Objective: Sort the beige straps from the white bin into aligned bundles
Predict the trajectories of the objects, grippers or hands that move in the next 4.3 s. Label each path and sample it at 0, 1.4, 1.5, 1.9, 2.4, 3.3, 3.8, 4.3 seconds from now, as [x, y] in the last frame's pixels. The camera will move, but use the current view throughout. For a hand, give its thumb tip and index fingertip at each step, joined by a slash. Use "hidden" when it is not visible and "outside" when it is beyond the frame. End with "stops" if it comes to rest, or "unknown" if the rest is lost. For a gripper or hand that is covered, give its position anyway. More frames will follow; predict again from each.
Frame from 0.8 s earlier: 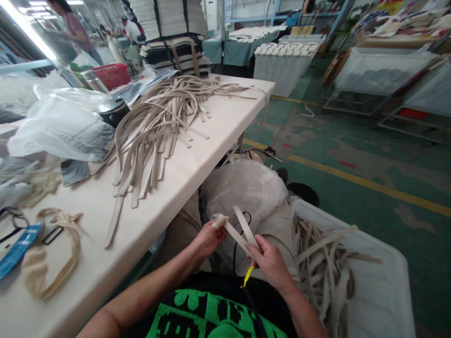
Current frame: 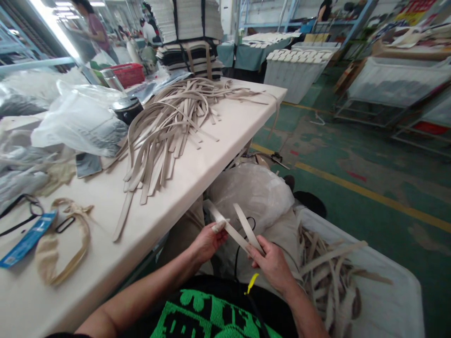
long beige strap: [237, 237] [239, 234] [244, 241] [239, 234] [238, 234] [275, 274] [245, 282] [247, 255]
short flat beige strip: [246, 226] [246, 222] [248, 222] [246, 219] [246, 218] [331, 231] [280, 226] [261, 213]
left hand: [229, 226]/[231, 225] [242, 236]/[247, 238] [238, 231]/[242, 231] [246, 238]/[250, 242] [244, 238]/[245, 246] [225, 223]/[232, 230] [238, 221]/[237, 209] [248, 223]/[256, 225]
right hand: [246, 244]/[248, 249] [249, 243]/[252, 250] [251, 245]/[254, 251] [247, 240]/[249, 247] [249, 239]/[249, 246] [309, 264]/[297, 269] [263, 235]/[258, 245] [245, 227]/[244, 236]

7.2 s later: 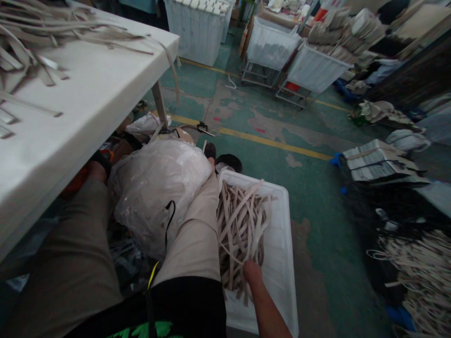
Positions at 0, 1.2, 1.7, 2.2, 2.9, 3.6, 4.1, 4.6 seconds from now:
short flat beige strip: hidden hidden hidden [241, 207] [205, 186] stops

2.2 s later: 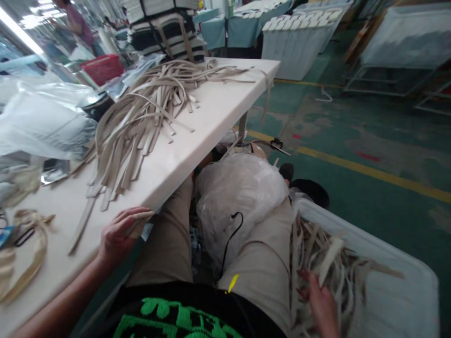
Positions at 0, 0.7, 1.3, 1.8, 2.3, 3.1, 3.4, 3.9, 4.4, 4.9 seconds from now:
short flat beige strip: [329, 260] [283, 213] [288, 213] [287, 213] [284, 213] [284, 214] [284, 212] [278, 212] [231, 212] [240, 216]
small clear plastic wrapper: hidden hidden hidden hidden hidden hidden hidden [203, 220] [205, 220] [220, 234]
left hand: [145, 224]/[153, 217] [232, 236]/[230, 224] [223, 216]/[224, 205] [213, 207]/[216, 202] [214, 221]/[220, 211] [213, 207]/[211, 208] [211, 209]/[208, 215] [198, 236]/[200, 236] [198, 243]/[201, 238] [202, 259]/[208, 254]
right hand: [311, 272]/[301, 270] [264, 223]/[258, 224] [265, 221]/[259, 223] [265, 221]/[257, 223] [264, 222]/[256, 223] [264, 221]/[256, 223] [264, 221]/[257, 222] [259, 222]/[254, 225] [206, 236]/[207, 233] [213, 235]/[215, 231]

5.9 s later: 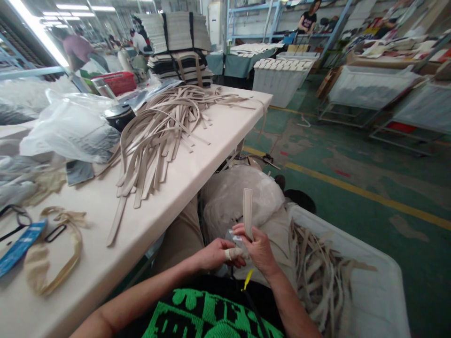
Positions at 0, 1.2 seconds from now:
short flat beige strip: [248, 213] [264, 223]
small clear plastic wrapper: [236, 238] [222, 224]
left hand: [244, 250]/[245, 262] [228, 220]/[226, 225]
right hand: [241, 235]/[234, 235] [259, 233]/[250, 231]

